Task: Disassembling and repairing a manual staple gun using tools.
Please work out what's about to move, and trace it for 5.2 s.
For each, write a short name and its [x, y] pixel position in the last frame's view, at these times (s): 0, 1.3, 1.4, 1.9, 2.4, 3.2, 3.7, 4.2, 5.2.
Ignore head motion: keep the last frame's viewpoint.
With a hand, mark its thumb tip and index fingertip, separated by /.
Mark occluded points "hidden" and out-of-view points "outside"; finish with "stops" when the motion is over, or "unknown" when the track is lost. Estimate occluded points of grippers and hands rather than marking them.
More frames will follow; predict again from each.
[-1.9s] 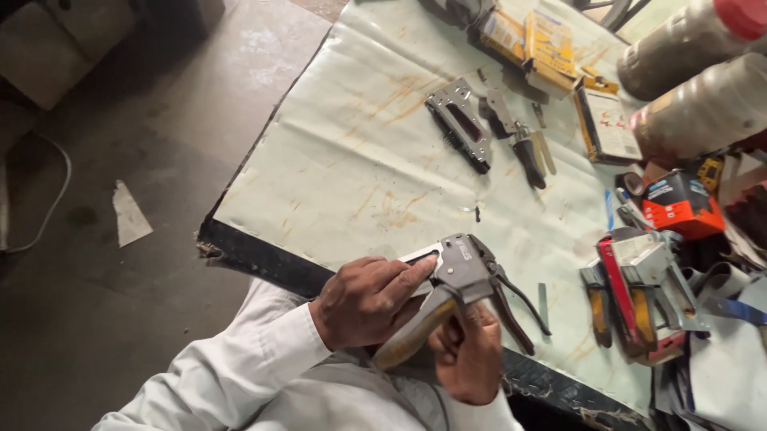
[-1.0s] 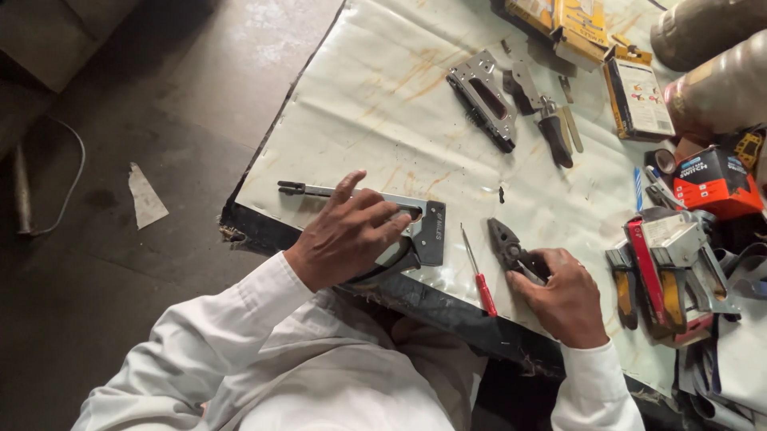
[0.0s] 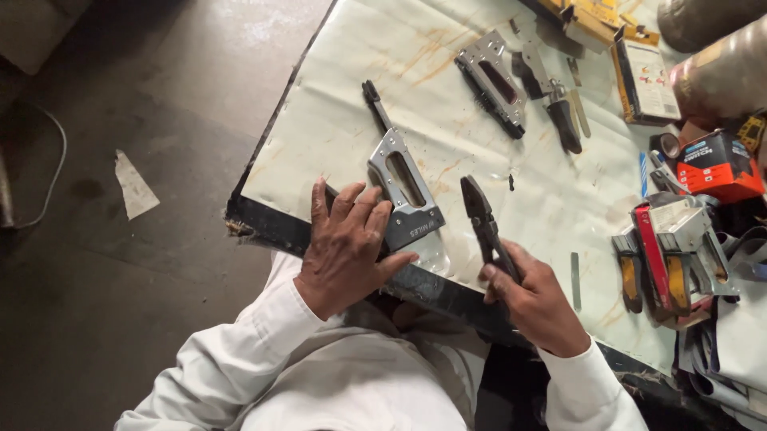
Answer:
silver staple gun with black head and lever: [400, 189] [399, 216] [398, 210] [389, 198] [405, 193] [418, 221] [418, 221] [411, 213] [408, 187]
dark metal pliers: [487, 232] [503, 259] [482, 253] [464, 253] [452, 275] [558, 306] [486, 296] [460, 255] [452, 247]
small red screwdriver: [489, 275] [489, 275] [489, 275] [489, 275] [430, 287] [464, 233] [473, 170] stops
left hand: [411, 261]/[384, 204] [428, 257]/[411, 229] [427, 257]/[410, 227] [425, 262]/[408, 231] [426, 260]/[418, 226] [472, 255]/[461, 249] [504, 306]/[490, 311] [407, 230]/[405, 213] [418, 240]/[424, 225]
right hand: [490, 271]/[490, 243] [507, 291]/[504, 279] [507, 296]/[497, 265] [498, 285]/[487, 256] [492, 314]/[459, 309] [575, 354]/[535, 335] [475, 352]/[505, 322] [497, 296]/[493, 259] [482, 263]/[485, 246]

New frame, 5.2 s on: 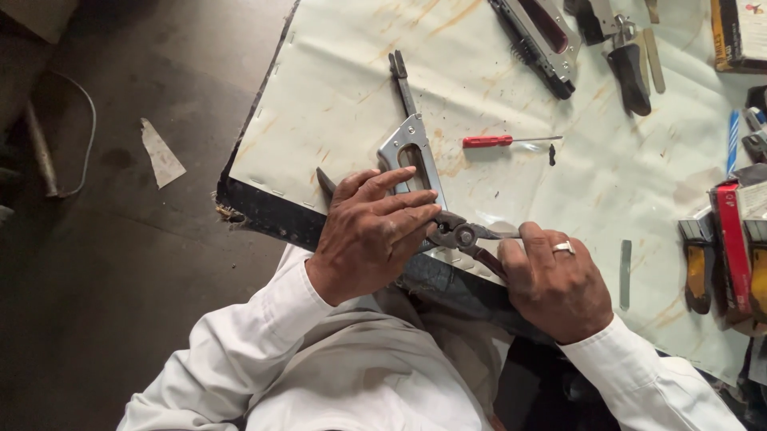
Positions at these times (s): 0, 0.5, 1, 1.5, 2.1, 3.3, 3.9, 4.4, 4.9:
silver staple gun with black head and lever: [413, 168] [415, 163] [414, 158] [411, 158] [413, 155] [412, 156] [409, 156] [407, 161] [463, 158]
dark metal pliers: [469, 236] [472, 236] [470, 233] [470, 236] [469, 232] [468, 239] [467, 236] [471, 241] [517, 251]
left hand: [427, 229]/[435, 211] [444, 255]/[444, 199] [441, 239]/[441, 190] [435, 240]/[434, 208] [431, 232]/[438, 201] [424, 226]/[437, 196] [440, 258]/[435, 177] [442, 255]/[421, 164] [467, 197]/[374, 74]
right hand: [505, 253]/[509, 234] [509, 256]/[514, 244] [510, 248]/[512, 226] [503, 248]/[516, 239] [507, 252]/[510, 229] [504, 257]/[514, 251] [502, 257]/[508, 247] [506, 264]/[491, 216] [497, 287]/[500, 227]

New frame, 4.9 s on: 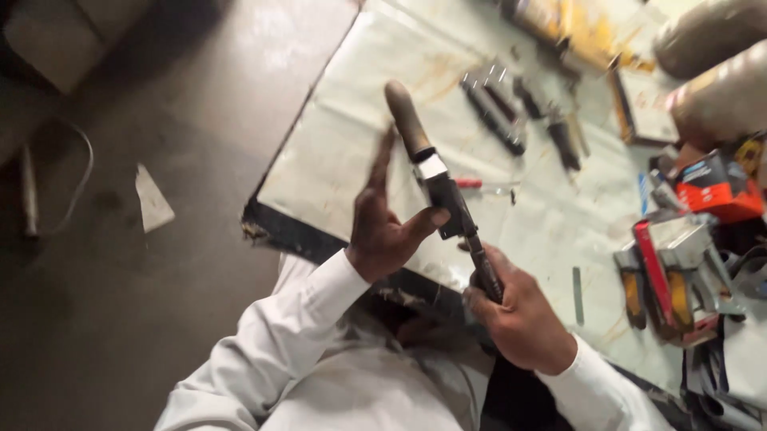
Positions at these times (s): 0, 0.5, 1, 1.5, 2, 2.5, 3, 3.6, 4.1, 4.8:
silver staple gun with black head and lever: [436, 182] [492, 137] [485, 137] [453, 155] [435, 157] [430, 157] [418, 164] [424, 164] [420, 178] [418, 182]
dark metal pliers: [482, 263] [509, 221] [502, 210] [481, 202] [460, 211] [450, 209] [459, 205] [466, 219] stops
left hand: [441, 205]/[371, 121] [495, 143]/[453, 168] [477, 141]/[431, 178] [453, 125]/[457, 166] [465, 169]/[436, 165] [449, 162]/[434, 171] [433, 157]/[422, 175] [448, 175]/[416, 179] [420, 144]/[413, 185] [418, 143]/[413, 185]
right hand: [468, 294]/[466, 245] [479, 261]/[468, 229] [479, 247]/[467, 218] [458, 229]/[445, 201] [437, 231]/[436, 204] [421, 227]/[424, 217] [454, 235]/[436, 209] [451, 240]/[443, 224] [443, 240]/[442, 227] [452, 251]/[437, 224]

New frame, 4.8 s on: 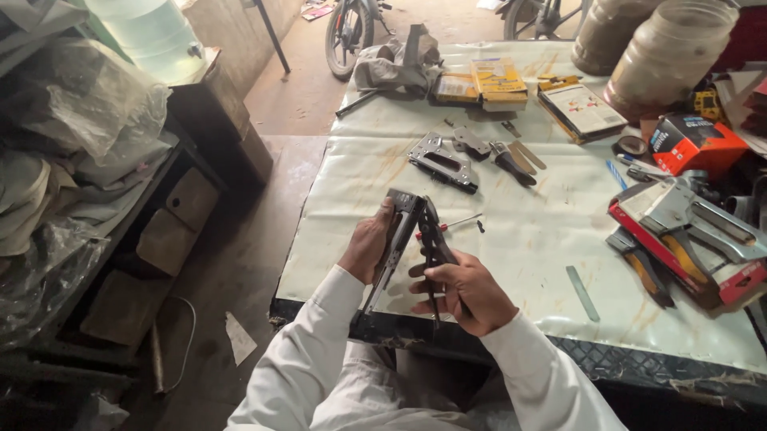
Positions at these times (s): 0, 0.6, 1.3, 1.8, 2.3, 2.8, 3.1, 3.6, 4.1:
silver staple gun with black head and lever: [399, 227] [374, 238] [353, 230] [355, 240] [357, 232] [307, 192] [367, 229] [376, 242] [363, 240]
dark metal pliers: [433, 243] [436, 260] [425, 268] [415, 266] [422, 264] [479, 252] [518, 247] [553, 246] [573, 254]
left hand: [386, 199]/[397, 231] [396, 238]/[382, 244] [360, 216]/[359, 246] [366, 231]/[360, 258] [372, 251]/[360, 243] [316, 204]/[311, 191] [360, 239]/[370, 223] [403, 270]/[390, 223] [399, 176]/[385, 178]
right hand: [432, 270]/[420, 254] [445, 286]/[426, 277] [447, 302]/[424, 287] [441, 302]/[417, 287] [432, 300]/[425, 294] [486, 297]/[480, 284] [529, 274]/[530, 274] [573, 271]/[571, 268] [504, 187]/[510, 171]

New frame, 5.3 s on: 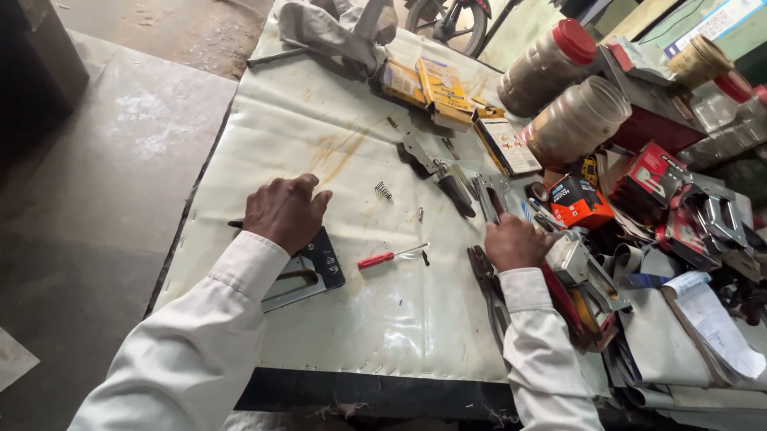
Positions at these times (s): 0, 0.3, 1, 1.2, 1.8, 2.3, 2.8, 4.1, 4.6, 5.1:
grey metal staple gun head cover: [416, 154] [415, 155] [348, 149] stops
detached black staple gun lever: [453, 190] [439, 172] [467, 198] [465, 196] [458, 188] [453, 182] stops
small metal pins: hidden hidden hidden hidden hidden [399, 231] [400, 236] [427, 256] stops
left hand: [328, 196]/[312, 194] [328, 196]/[312, 190] [325, 191]/[310, 185] [327, 194]/[310, 195] [346, 195]/[340, 186] [397, 239]/[397, 236] [401, 242]/[403, 229] [415, 253]/[414, 230] [416, 255]/[411, 232] [420, 258]/[417, 242]
right hand: [489, 222]/[501, 218] [428, 176]/[441, 161] [407, 172]/[413, 170] [427, 147]/[430, 146] [408, 159]/[408, 152] [422, 226]/[417, 221] [435, 219]/[433, 214] [438, 264]/[436, 248] [443, 258]/[437, 249] [446, 253]/[439, 248]

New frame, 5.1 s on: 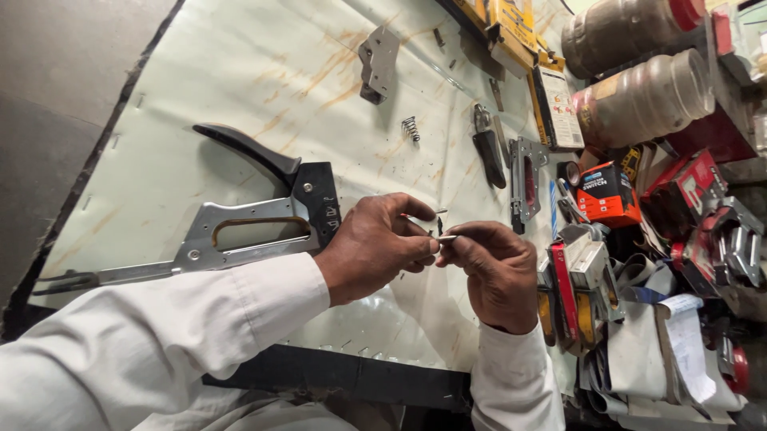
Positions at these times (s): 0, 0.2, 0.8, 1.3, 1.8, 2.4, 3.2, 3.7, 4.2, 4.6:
small metal pins: [445, 238] [464, 235] [437, 246] [443, 246] [442, 245] [438, 236] [435, 233] [429, 235] [449, 193] [456, 113]
left hand: [435, 244]/[432, 217] [435, 244]/[442, 227] [436, 241]/[439, 210] [434, 247]/[437, 258] [434, 244]/[430, 254] [431, 237]/[430, 259] [425, 240]/[431, 249] [427, 239]/[429, 253] [431, 229]/[430, 250] [438, 282]/[417, 283]
right hand: [466, 242]/[458, 232] [487, 236]/[479, 225] [455, 251]/[441, 241] [463, 245]/[455, 236] [462, 242]/[455, 225] [462, 236]/[452, 219] [434, 253]/[442, 226] [427, 256]/[431, 226] [446, 204]/[456, 187] [443, 118]/[453, 104]

